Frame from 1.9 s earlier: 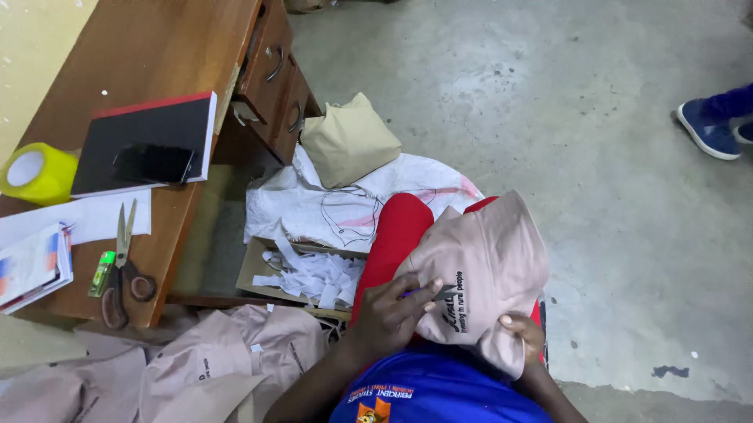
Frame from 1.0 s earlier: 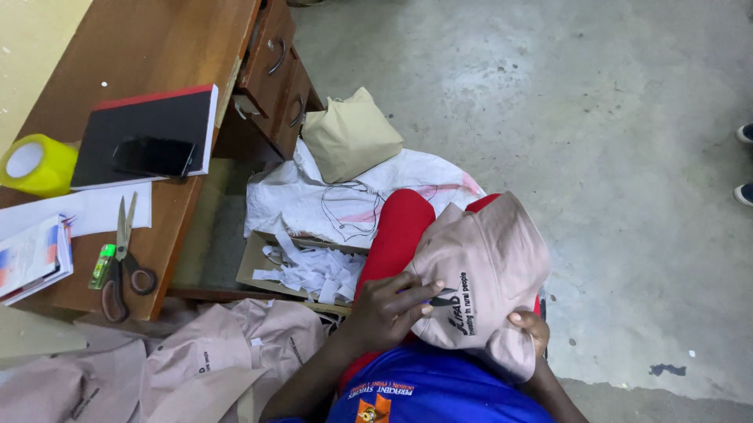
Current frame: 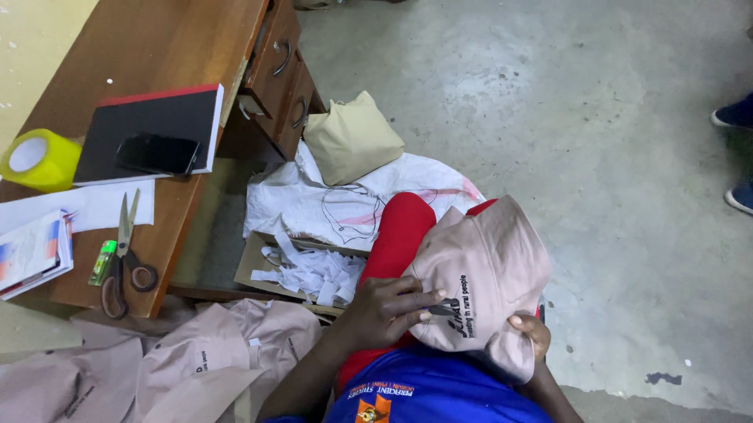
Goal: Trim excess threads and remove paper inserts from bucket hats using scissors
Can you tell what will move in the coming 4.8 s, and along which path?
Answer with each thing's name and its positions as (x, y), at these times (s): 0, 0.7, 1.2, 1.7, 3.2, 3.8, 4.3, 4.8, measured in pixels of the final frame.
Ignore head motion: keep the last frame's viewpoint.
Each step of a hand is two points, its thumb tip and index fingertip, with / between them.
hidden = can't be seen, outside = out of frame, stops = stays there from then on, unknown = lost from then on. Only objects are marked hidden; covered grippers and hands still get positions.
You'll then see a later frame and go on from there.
pinkish-beige bucket hat: (480, 282) (480, 283) (481, 285) (480, 285) (457, 280) (451, 264) (456, 277) (456, 287)
purple thread snips: (432, 309) (433, 304) (438, 293) (440, 296) (143, 222) stops
white paper insert: hidden hidden hidden hidden hidden (442, 278) (443, 293) (452, 302)
left hand: (430, 314)/(443, 293) (428, 311)/(438, 294) (431, 297)/(443, 281) (429, 300)/(446, 287) (281, 234)/(286, 241) (438, 283)/(440, 275) (445, 279)/(442, 266) (454, 298)/(458, 279)
right hand: (515, 322)/(493, 316) (512, 323)/(498, 325) (509, 326)/(502, 335) (504, 328)/(510, 339) (477, 321)/(464, 299) (471, 319)/(466, 292) (462, 284)/(459, 279) (454, 284)/(452, 282)

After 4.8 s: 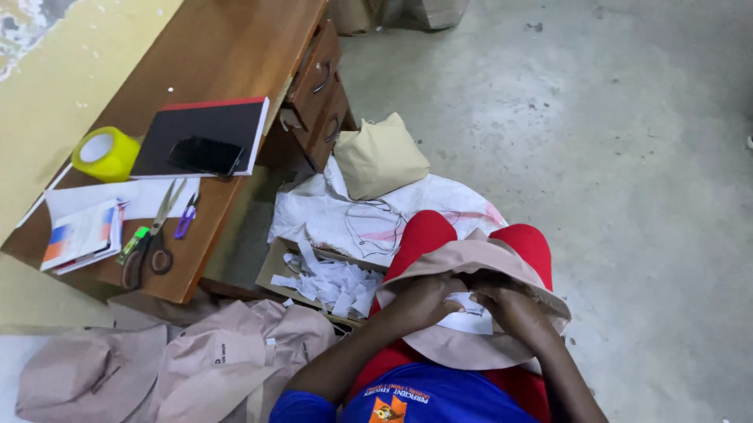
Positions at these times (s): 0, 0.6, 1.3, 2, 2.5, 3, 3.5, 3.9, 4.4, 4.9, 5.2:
pinkish-beige bucket hat: (473, 298) (472, 288) (498, 265) (492, 253) (503, 257) (485, 256) (492, 251) (495, 250) (490, 249) (475, 241) (469, 238)
white paper insert: (467, 313) (463, 290) (487, 254) (485, 238) (509, 245) (485, 250) (498, 244) (501, 246) (495, 239) (478, 227) (472, 226)
left hand: (470, 307)/(475, 290) (445, 268)/(437, 273) (458, 272)/(445, 254) (476, 278)/(449, 246) (459, 279)/(465, 272) (444, 272)/(460, 262) (450, 267)/(468, 251) (461, 276)/(473, 250) (450, 271)/(459, 249) (442, 272)/(452, 266) (432, 269)/(441, 266)
right hand: (471, 296)/(469, 295) (482, 276)/(475, 270) (470, 253)/(478, 261) (494, 240)/(487, 244) (477, 247)/(493, 243) (466, 255)/(468, 244) (498, 235)/(500, 234) (501, 239)/(498, 240) (488, 237)/(512, 238) (459, 253)/(470, 258) (473, 247)/(473, 254)

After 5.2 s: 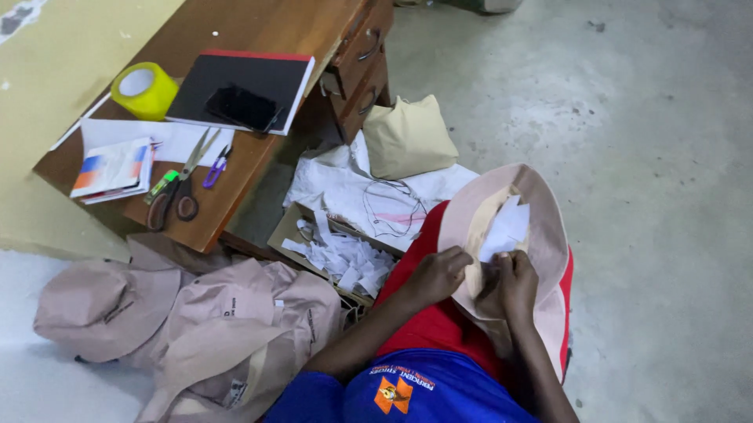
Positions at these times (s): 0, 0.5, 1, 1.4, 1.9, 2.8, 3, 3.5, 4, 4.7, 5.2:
pinkish-beige bucket hat: (502, 241) (506, 238) (507, 241) (514, 245) (509, 248) (488, 246) (489, 248) (487, 246) (484, 248) (487, 254) (503, 263)
large black-handled scissors: (184, 177) (184, 177) (184, 177) (184, 177) (184, 184) (426, 294) (418, 308) (440, 291) (450, 283) (453, 239) (483, 215)
white paper insert: (506, 229) (515, 227) (516, 234) (519, 238) (517, 236) (500, 240) (502, 239) (500, 240) (501, 242) (499, 250) (525, 261)
left hand: (459, 267)/(470, 265) (477, 283)/(487, 260) (447, 272)/(456, 265) (232, 220)/(234, 220) (187, 208)/(174, 204) (412, 329)/(405, 332) (391, 345)/(388, 344) (423, 321)/(417, 327) (435, 314)/(426, 318) (440, 275)/(428, 273) (467, 241)/(458, 214)
right hand: (504, 251)/(502, 258) (498, 252)/(497, 266) (498, 257)/(498, 272) (499, 265)/(505, 285) (498, 264)/(500, 275) (480, 252)/(494, 269) (482, 252)/(493, 270) (476, 256)/(488, 271) (476, 261)/(478, 274) (465, 268)/(462, 276) (523, 278)/(518, 274)

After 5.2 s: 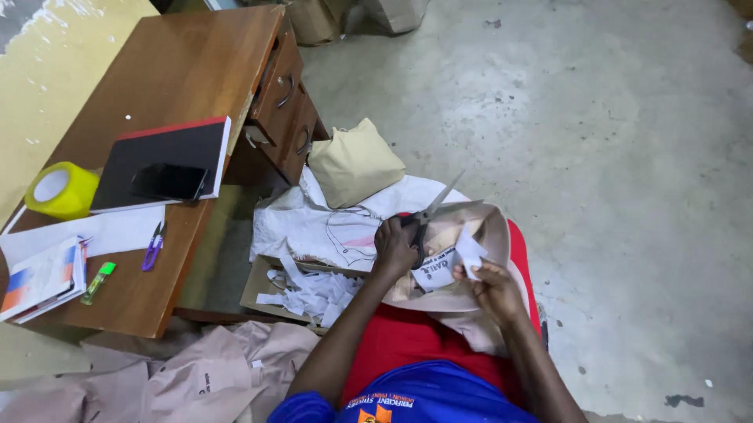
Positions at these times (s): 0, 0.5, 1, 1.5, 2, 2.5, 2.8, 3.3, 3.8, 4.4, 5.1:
pinkish-beige bucket hat: (452, 258) (453, 259) (459, 265) (471, 269) (448, 258) (436, 235) (447, 261) (451, 267) (464, 267) (470, 266) (466, 260)
large black-handled scissors: (424, 219) (411, 224) (404, 225) (435, 216) (350, 206) (384, 252) (417, 286) (383, 284) (398, 322) (414, 320) (461, 238)
white paper insert: (469, 251) (504, 249) (484, 278) (485, 270) (477, 270) (468, 272) (457, 299) (455, 308) (466, 296) (472, 300) (466, 320)
left hand: (416, 247)/(401, 224) (415, 253)/(402, 244) (411, 252)/(397, 242) (416, 236)/(412, 214) (365, 232)/(341, 222) (394, 291)/(377, 266) (423, 332)/(419, 317) (383, 321)/(383, 326) (376, 359)/(366, 364) (403, 354)/(396, 361) (449, 274)/(438, 250)
right hand: (472, 267)/(467, 265) (534, 273)/(526, 265) (488, 256)/(492, 253) (487, 278)/(484, 274) (468, 255)/(468, 253) (446, 253)/(449, 273) (445, 275)/(444, 290) (436, 286)/(432, 300) (453, 284)/(454, 280) (459, 290)/(461, 284) (454, 309)/(443, 308)

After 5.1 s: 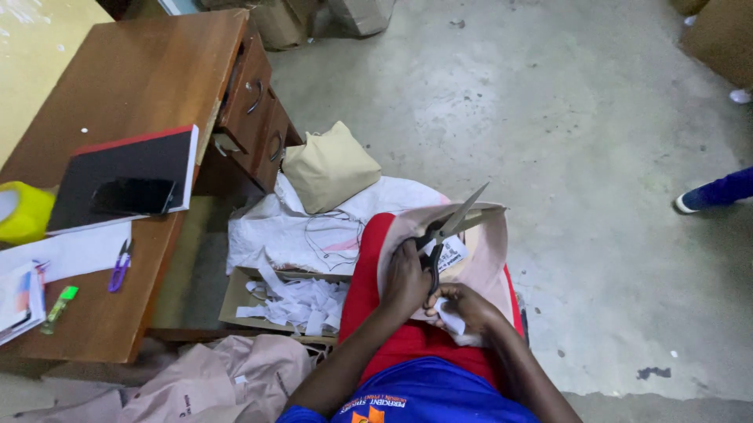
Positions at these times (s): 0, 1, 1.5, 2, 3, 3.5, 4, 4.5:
pinkish-beige bucket hat: (445, 256) (449, 259) (449, 258) (445, 262) (447, 256) (450, 252) (439, 280) (435, 274)
large black-handled scissors: (439, 235) (442, 246) (410, 314) (420, 305) (397, 258) (420, 220) (386, 239) (368, 249)
white paper insert: (448, 315) (459, 273) (465, 268) (457, 271) (453, 306) (459, 299) (461, 284) (441, 259)
left hand: (429, 271)/(417, 248) (443, 276)/(442, 259) (395, 356)/(392, 364) (413, 342)/(411, 351) (386, 289)/(380, 286) (426, 249)/(419, 238) (412, 277)/(401, 266) (400, 285)/(391, 282)
right hand: (436, 306)/(425, 305) (451, 263)/(457, 268) (461, 253)/(460, 262) (455, 259)/(449, 264) (448, 285)/(438, 291) (451, 270)/(454, 246) (437, 261)/(434, 244) (440, 250)/(436, 235)

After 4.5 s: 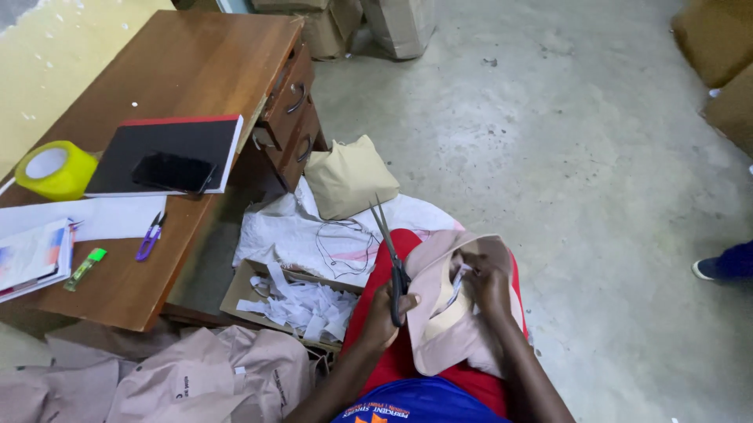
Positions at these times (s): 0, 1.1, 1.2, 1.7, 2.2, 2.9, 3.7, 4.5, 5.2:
pinkish-beige bucket hat: (456, 294) (442, 288) (452, 275) (452, 288) (445, 283) (445, 285) (439, 285) (446, 259) (106, 390)
large black-handled scissors: (394, 258) (390, 228) (383, 231) (404, 272) (375, 250) (400, 322) (407, 317) (375, 253) outside
white paper insert: (462, 280) (447, 281) (464, 257) (468, 269) (462, 286) (460, 282) (459, 292) (457, 303) (490, 281)
left hand: (421, 298)/(412, 294) (388, 256)/(377, 249) (394, 264)/(383, 259) (407, 294)/(400, 284) (377, 280)/(359, 265) (385, 359)/(379, 369) (398, 352)/(391, 365) (401, 274)/(382, 275) outside
right hand: (463, 271)/(461, 255) (459, 273)/(456, 270) (473, 248)/(471, 246) (459, 256)/(458, 258) (463, 265)/(471, 260) (456, 265)/(460, 255) (447, 278)/(454, 265) (442, 294)/(446, 261) (479, 277)/(479, 267)

